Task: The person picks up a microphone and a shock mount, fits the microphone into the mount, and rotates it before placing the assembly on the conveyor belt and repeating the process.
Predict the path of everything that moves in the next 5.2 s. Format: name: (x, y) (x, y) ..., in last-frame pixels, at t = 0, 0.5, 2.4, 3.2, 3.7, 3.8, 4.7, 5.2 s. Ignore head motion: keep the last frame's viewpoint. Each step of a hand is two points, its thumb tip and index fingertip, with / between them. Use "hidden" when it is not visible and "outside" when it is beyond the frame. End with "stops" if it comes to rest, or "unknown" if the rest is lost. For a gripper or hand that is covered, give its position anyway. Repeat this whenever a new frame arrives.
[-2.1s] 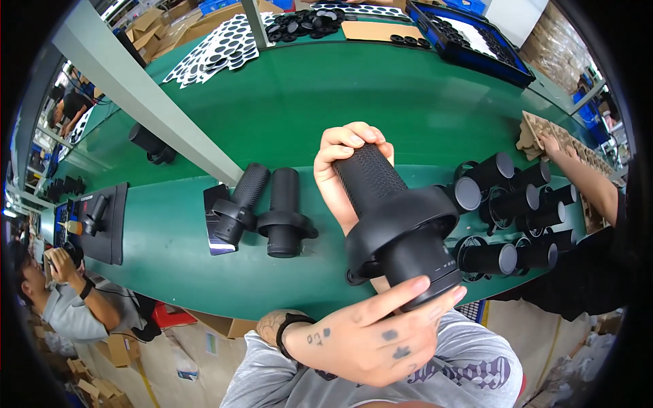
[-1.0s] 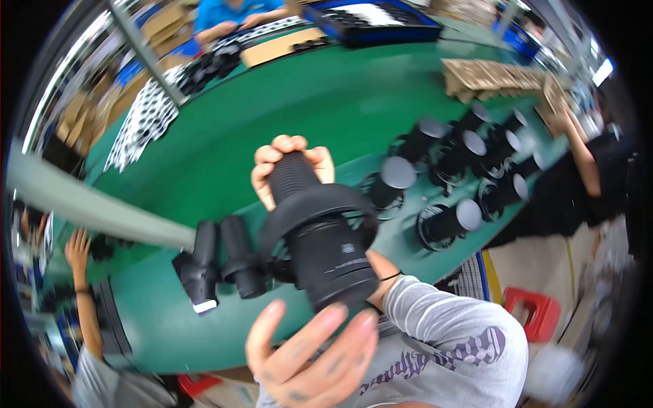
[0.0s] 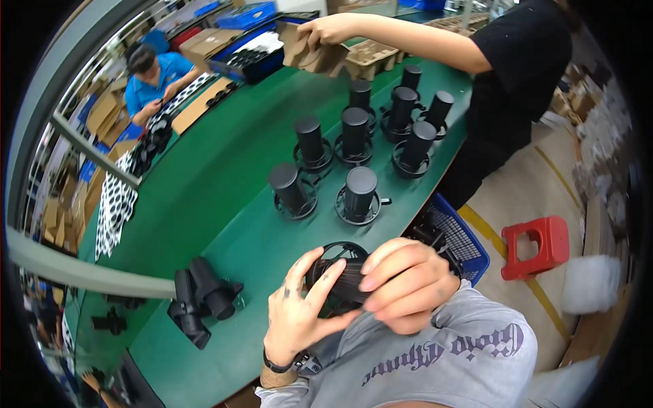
black microphone with shock mount: (342, 280) (323, 237) (333, 228) stops
black microphone with shock mount: (359, 195) (359, 195) (359, 195) (382, 173) (386, 169) (383, 167) (358, 194) hidden
left hand: (351, 305)/(338, 258) (336, 249)/(309, 229) unknown
right hand: (381, 310)/(378, 307) (307, 338)/(301, 341) (321, 319)/(319, 324) (392, 197)/(394, 184) (393, 198)/(389, 190) (391, 198)/(388, 189) (253, 277)/(266, 282) (256, 245)/(248, 227)

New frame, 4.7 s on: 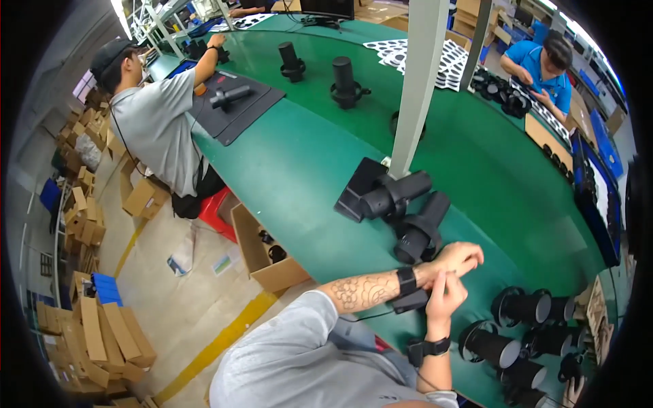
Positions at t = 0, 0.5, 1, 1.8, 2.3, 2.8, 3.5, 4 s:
left hand: (475, 261)/(480, 261) (480, 275)/(475, 271) (477, 279)/(469, 273) stops
right hand: (444, 270)/(437, 282) (472, 266)/(487, 253) stops

